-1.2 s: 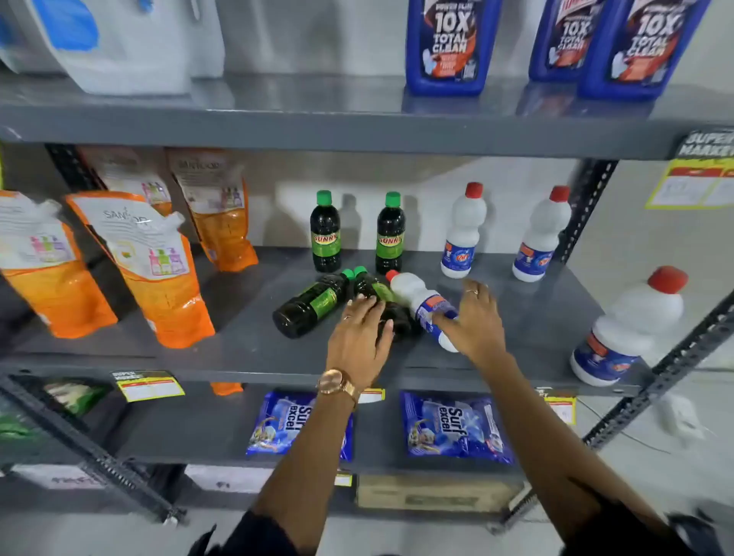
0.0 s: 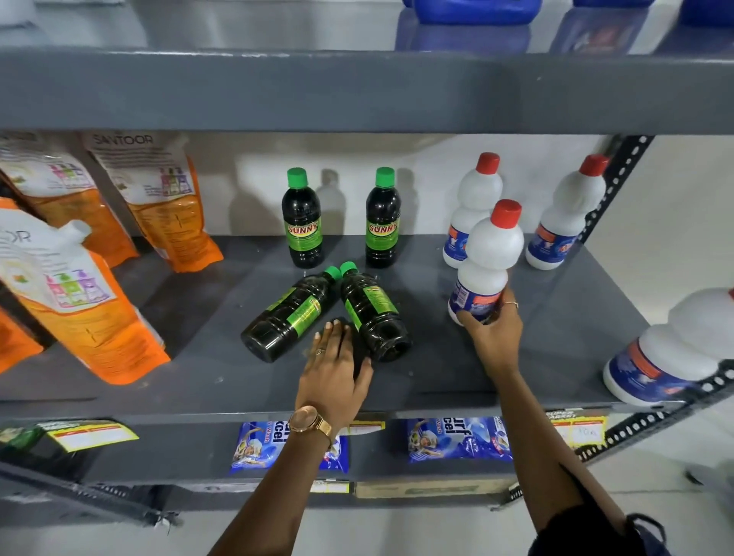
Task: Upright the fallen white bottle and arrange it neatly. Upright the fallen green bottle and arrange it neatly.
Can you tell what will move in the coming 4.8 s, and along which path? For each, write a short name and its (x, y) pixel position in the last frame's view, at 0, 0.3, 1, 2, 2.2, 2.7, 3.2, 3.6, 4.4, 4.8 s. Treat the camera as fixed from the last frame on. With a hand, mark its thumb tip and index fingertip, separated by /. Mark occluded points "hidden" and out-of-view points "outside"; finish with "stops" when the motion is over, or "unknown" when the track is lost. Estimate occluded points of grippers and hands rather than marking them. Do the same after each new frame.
white bottle with red cap: (486, 264) (488, 262) (490, 262) (527, 339) (526, 339) (536, 344) stops
dark bottle with green cap: (373, 312) (373, 312) (373, 312) (373, 312) (373, 312) (373, 312) (360, 310) (374, 281) (389, 281) (395, 281)
left hand: (368, 357)/(347, 325) (369, 357)/(348, 326) (369, 360)/(348, 329) (368, 361)/(349, 328) (369, 361)/(348, 329) (267, 354)/(273, 316) (272, 360)/(281, 323) (233, 342)/(235, 309) (240, 340)/(240, 307) (240, 339)/(240, 308)
right hand: (457, 311)/(489, 280) (452, 307)/(487, 284) (455, 309)/(492, 285) (479, 389)/(524, 360) (480, 388)/(528, 358) (358, 451)/(389, 383) (336, 324)/(378, 321) (350, 299)/(384, 296) (359, 317)/(395, 284) (354, 316)/(404, 288)

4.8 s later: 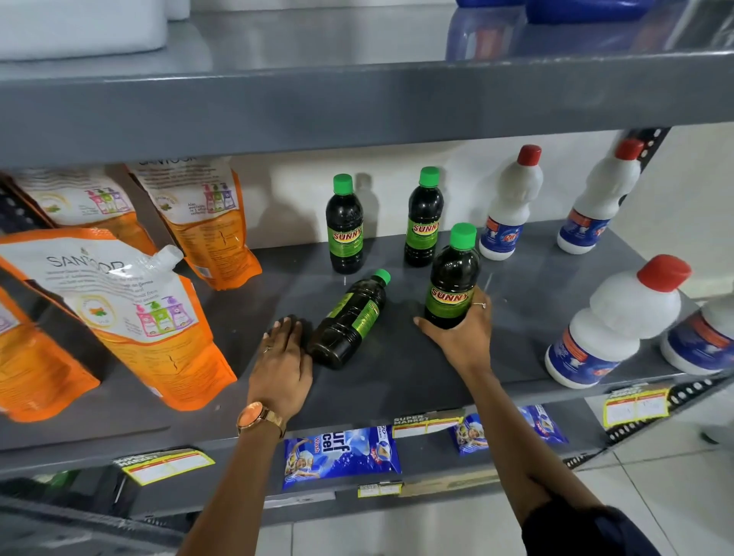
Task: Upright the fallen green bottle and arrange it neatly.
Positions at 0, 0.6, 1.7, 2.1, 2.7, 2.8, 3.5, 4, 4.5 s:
dark bottle with green cap: (453, 279) (475, 334) (484, 345) stops
dark bottle with green cap: (349, 320) (349, 320) (349, 320) (358, 311) (369, 282) (367, 279) (364, 289) (363, 310) (353, 361)
left hand: (304, 351)/(296, 320) (304, 350)/(297, 320) (304, 352)/(299, 326) (297, 355)/(295, 335) (301, 350)/(296, 324) (300, 350)/(296, 319) (299, 351)/(296, 320) (299, 351)/(295, 322) (328, 415)/(319, 351)
right hand: (417, 317)/(460, 284) (443, 379)/(478, 343) (355, 356)/(371, 358) (342, 294)/(362, 312) (343, 323)/(379, 285) (332, 318)/(375, 290) (343, 331)/(367, 305) (345, 366)/(372, 329) (368, 432)/(403, 391)

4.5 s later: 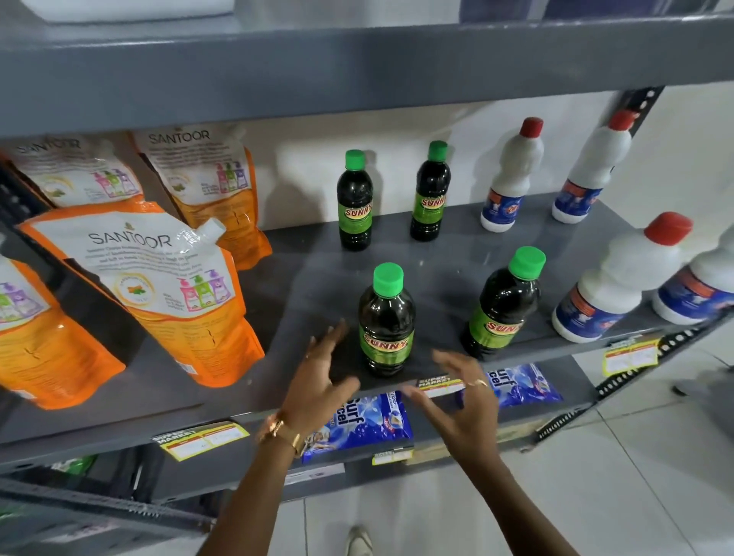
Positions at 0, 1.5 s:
left hand: (361, 379)/(345, 322) (530, 369)/(465, 323)
right hand: (406, 389)/(432, 351) (572, 351)/(591, 313)

